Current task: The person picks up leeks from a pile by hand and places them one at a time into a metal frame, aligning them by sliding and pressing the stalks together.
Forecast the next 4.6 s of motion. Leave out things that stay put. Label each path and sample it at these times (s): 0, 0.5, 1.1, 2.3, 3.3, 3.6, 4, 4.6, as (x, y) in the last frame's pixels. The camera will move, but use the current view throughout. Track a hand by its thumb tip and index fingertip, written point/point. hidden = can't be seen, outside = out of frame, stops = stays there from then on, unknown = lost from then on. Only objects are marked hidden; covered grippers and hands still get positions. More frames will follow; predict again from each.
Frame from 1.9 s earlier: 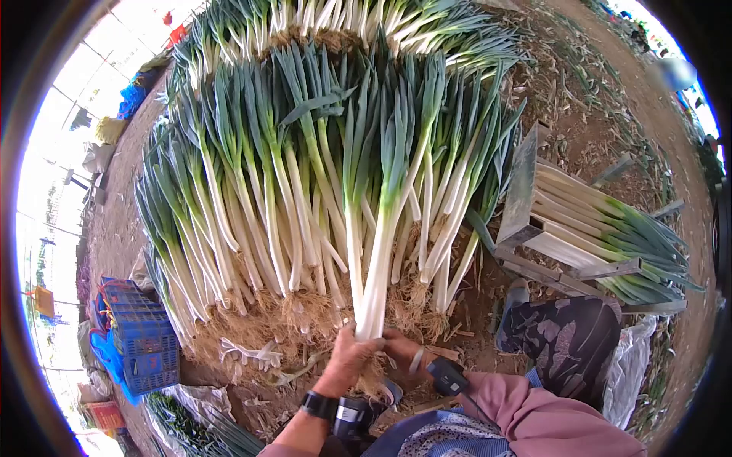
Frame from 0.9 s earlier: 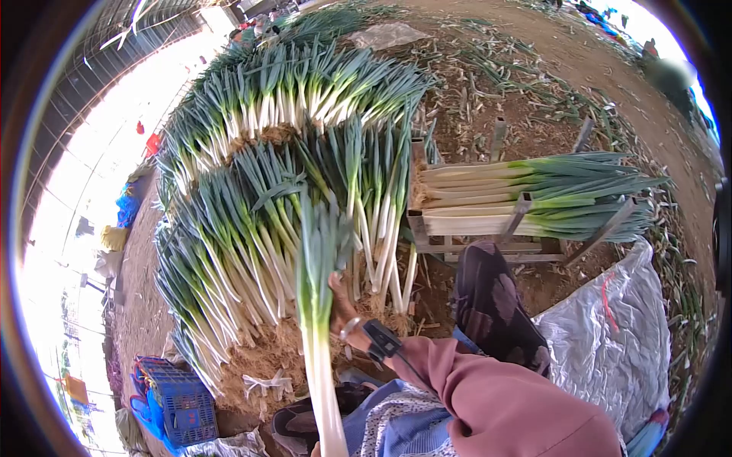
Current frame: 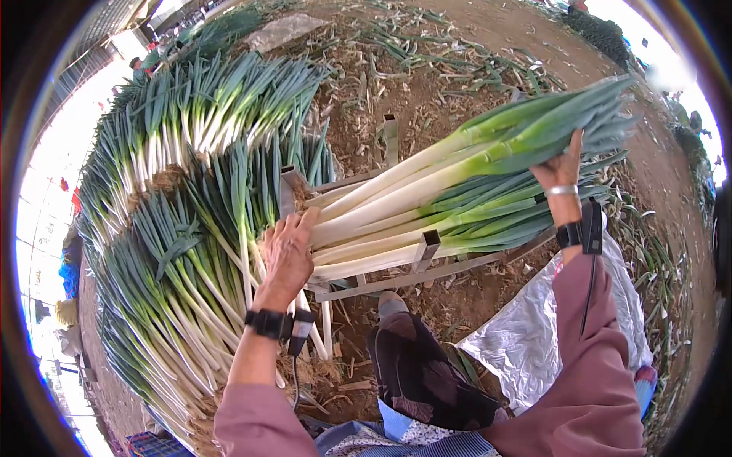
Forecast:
bunch of leeks: (457, 160) (442, 188) hidden hidden hidden hidden hidden hidden
thick leek: hidden hidden (435, 216) (449, 232) (432, 246) stops
leek: hidden hidden (424, 184) (424, 184) (424, 184) (424, 184) (425, 191) (412, 155)
left hand: (298, 249)/(314, 213) (326, 245)/(333, 224) (332, 262)/(333, 240) (335, 269)/(333, 254) (361, 269)/(363, 252) stops
right hand: (575, 128)/(544, 119) (468, 201)/(463, 179) (450, 221)/(447, 199) (470, 240)/(456, 210) (460, 248)/(453, 224) (450, 216)/(446, 201) (432, 194)/(419, 184) (426, 159)/(415, 147)

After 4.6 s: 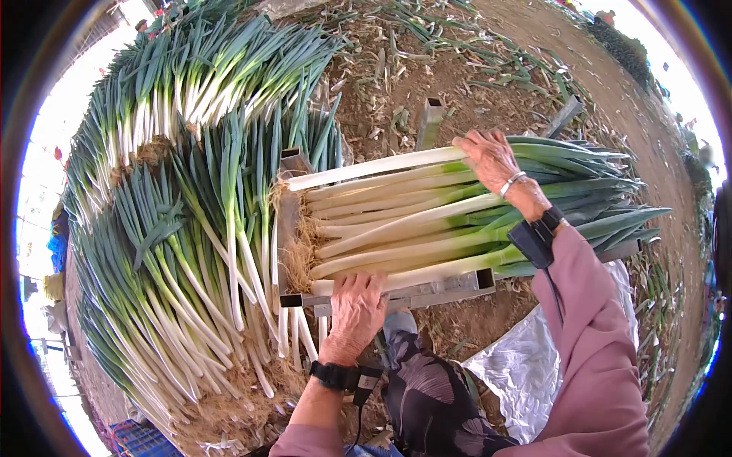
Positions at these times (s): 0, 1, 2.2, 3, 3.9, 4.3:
leek: (452, 153) (451, 168) (442, 158) (446, 168) (443, 162) (441, 163)
left hand: (383, 297)/(383, 274) (400, 210)/(392, 192) (398, 209)/(384, 189) (387, 206)/(378, 184) stops
right hand: (468, 161)/(457, 144) (446, 176)/(456, 163) (443, 165)/(444, 154) (439, 175)/(437, 160) (439, 166)/(457, 151) (441, 167)/(459, 150)

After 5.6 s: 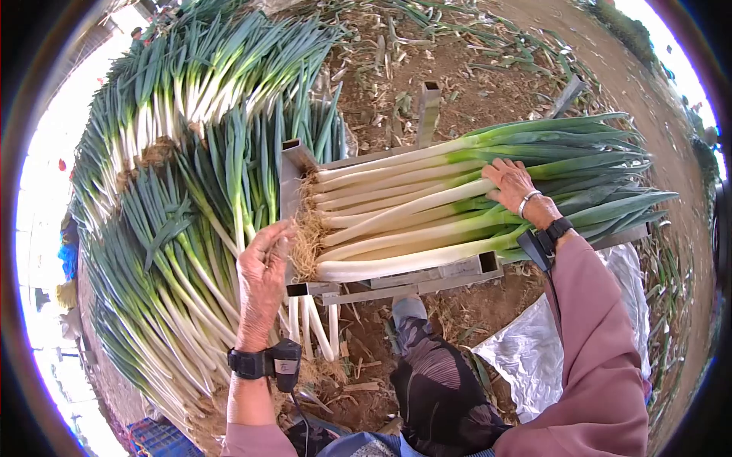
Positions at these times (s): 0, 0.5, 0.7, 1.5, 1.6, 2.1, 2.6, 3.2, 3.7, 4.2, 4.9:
leek: (478, 187) (485, 178) (477, 182) (462, 169) (463, 169) (471, 171) stops
leek: hidden hidden hidden (474, 224) (474, 224) (477, 218) (473, 173) (459, 141) (450, 144) (444, 146) (461, 144)
left hand: (288, 236)/(288, 222) (343, 227)/(342, 207) (353, 227)/(352, 204) (342, 199)/(342, 186) (341, 200)/(341, 186) (366, 269)/(364, 262) (353, 248)/(352, 226) (335, 173)/(340, 160) (333, 181)/(336, 162) (346, 195)/(334, 173) (369, 233)/(360, 222)
right hand: (492, 195)/(484, 176) (494, 188)/(487, 168) (483, 192)/(478, 173) (479, 172)/(469, 157) (477, 174)/(469, 157) (492, 230)/(481, 210) (496, 181)/(487, 167) (473, 139)/(462, 131) (467, 147)/(457, 133) (467, 147)/(458, 131) (498, 210)/(497, 200)

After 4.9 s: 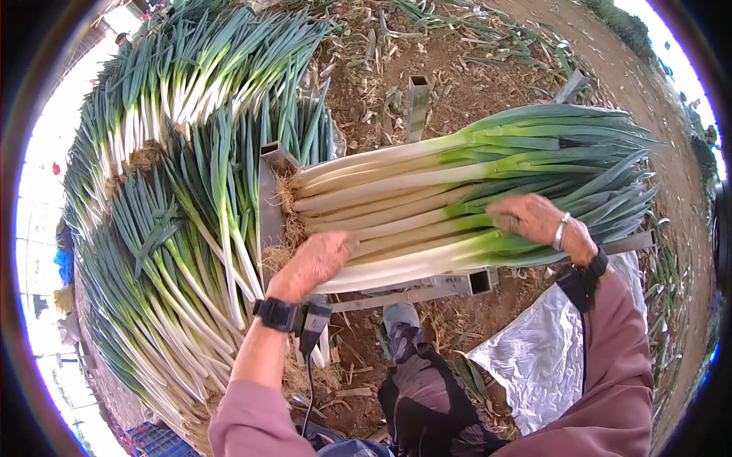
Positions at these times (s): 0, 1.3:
thick leek: (467, 251) (488, 239)
left hand: (353, 244)/(344, 230) (339, 281)/(335, 263)
right hand: (493, 218)/(492, 205) (527, 247)/(524, 228)

